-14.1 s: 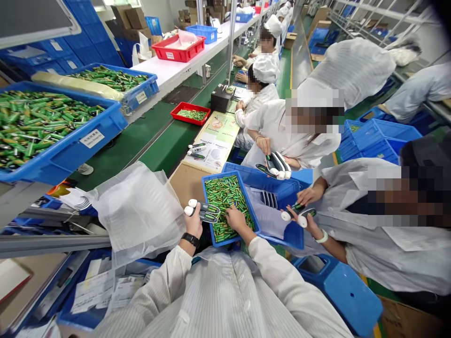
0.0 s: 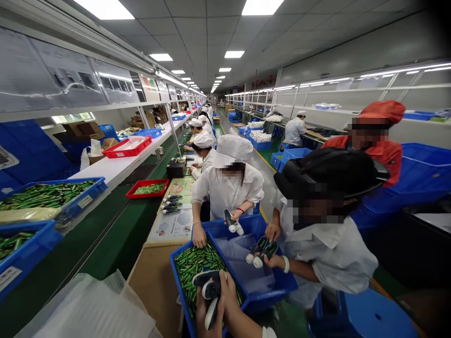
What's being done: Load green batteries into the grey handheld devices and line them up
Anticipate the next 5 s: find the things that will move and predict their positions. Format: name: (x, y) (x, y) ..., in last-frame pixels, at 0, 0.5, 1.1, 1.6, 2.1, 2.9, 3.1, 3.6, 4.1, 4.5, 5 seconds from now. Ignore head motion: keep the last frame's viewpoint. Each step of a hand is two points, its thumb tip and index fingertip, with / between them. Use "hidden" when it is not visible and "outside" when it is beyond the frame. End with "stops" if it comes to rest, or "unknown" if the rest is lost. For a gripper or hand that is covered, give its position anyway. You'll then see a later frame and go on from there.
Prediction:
bunch of grey handheld devices: (209, 293) (218, 289) (235, 304) (239, 325) (241, 317) (233, 294) (233, 296) (231, 298) (243, 311) (242, 314) (235, 316)
green battery: hidden hidden hidden hidden hidden hidden hidden hidden hidden (204, 298) outside
left hand: (226, 296)/(216, 288) (220, 296)/(219, 289) (201, 291)/(204, 288) (196, 286)/(195, 286) outside/(234, 323) outside outside outside (208, 318)/(209, 312) (210, 305)/(208, 303) outside
right hand: (221, 268)/(219, 279) (234, 276)/(232, 280) (242, 279)/(246, 278) (236, 286)/(239, 288) (239, 284)/(242, 285) (240, 271)/(244, 265) (240, 271)/(243, 264) (235, 271)/(239, 265) (246, 279)/(249, 271) (245, 283)/(249, 276) (236, 283)/(240, 277)

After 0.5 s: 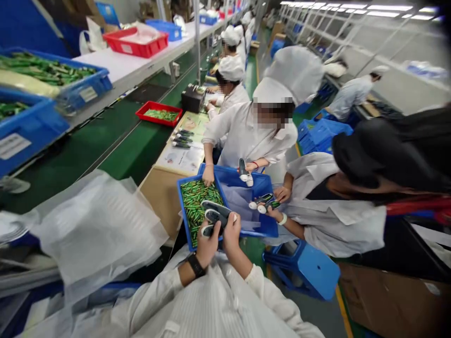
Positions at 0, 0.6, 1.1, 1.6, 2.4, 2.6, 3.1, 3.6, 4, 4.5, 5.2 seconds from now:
bunch of grey handheld devices: (216, 217) (227, 230) (228, 244) (232, 240) (232, 225) (231, 227) (229, 227) (235, 237) (233, 239) (226, 238) (228, 245)
green battery: hidden hidden hidden (212, 251) (221, 260) (222, 261) (221, 253) (235, 268) (233, 268) hidden hidden
green battery: hidden hidden hidden hidden hidden hidden hidden hidden (202, 219) (223, 262) hidden
left hand: (219, 222)/(217, 218) (201, 214)/(203, 212) (195, 209)/(194, 208) (221, 252)/(229, 244) (222, 265)/(232, 259) (223, 269)/(230, 264) (230, 266)/(230, 253) (201, 231)/(202, 228) (206, 224)/(204, 223) (231, 265)/(233, 261) (206, 232)/(207, 232)
right hand: (232, 213)/(228, 215) (239, 217)/(241, 217) (233, 221)/(235, 222) (238, 220)/(239, 221) (244, 212)/(248, 209) (244, 212)/(247, 208) (239, 211)/(243, 207) (245, 219)/(249, 214) (242, 221)/(246, 217) (234, 218)/(238, 216) (235, 226)/(238, 225)

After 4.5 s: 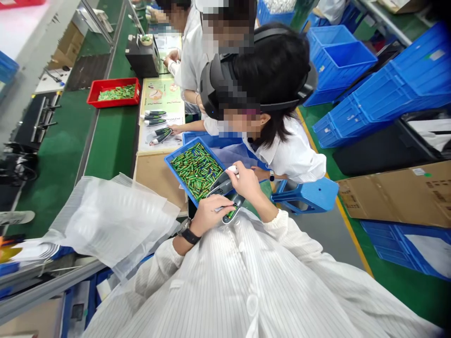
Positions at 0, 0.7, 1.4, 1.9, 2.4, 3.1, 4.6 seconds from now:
green battery: hidden (198, 191) (216, 192) (218, 194) (221, 194) (218, 191) hidden
left hand: (235, 210)/(236, 206) (207, 193)/(209, 193) (216, 195)/(216, 191) (216, 197)/(216, 194) (221, 195)/(219, 195) (215, 191)/(215, 191) (220, 196)/(220, 192)
right hand: (229, 172)/(233, 169) (233, 179)/(236, 177) (235, 171)/(237, 172) (236, 170)/(239, 170) (236, 168)/(239, 169) (233, 169)/(236, 168) (235, 173)/(238, 172)

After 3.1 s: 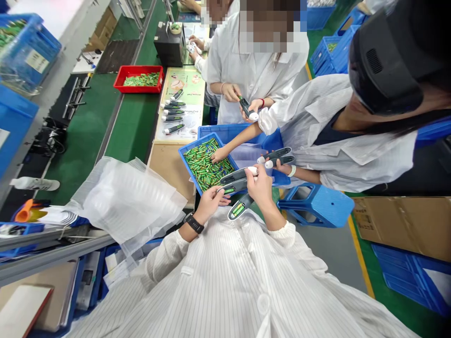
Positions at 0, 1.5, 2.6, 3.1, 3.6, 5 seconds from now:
bunch of grey handheld devices: (238, 187) (241, 190) (241, 201) (243, 198) (249, 192) (246, 194)
green battery: hidden hidden hidden (204, 172) (224, 187) (232, 187)
left hand: (226, 189)/(224, 189) (230, 194)/(231, 190) (206, 178)/(207, 175) (209, 173)/(208, 173) (231, 188)/(235, 184) (230, 191)/(226, 173)
right hand: (247, 169)/(249, 168) (248, 174)/(250, 173) (245, 182)/(247, 183) (249, 180)/(251, 180) (261, 172)/(261, 175) (258, 176)/(258, 174)

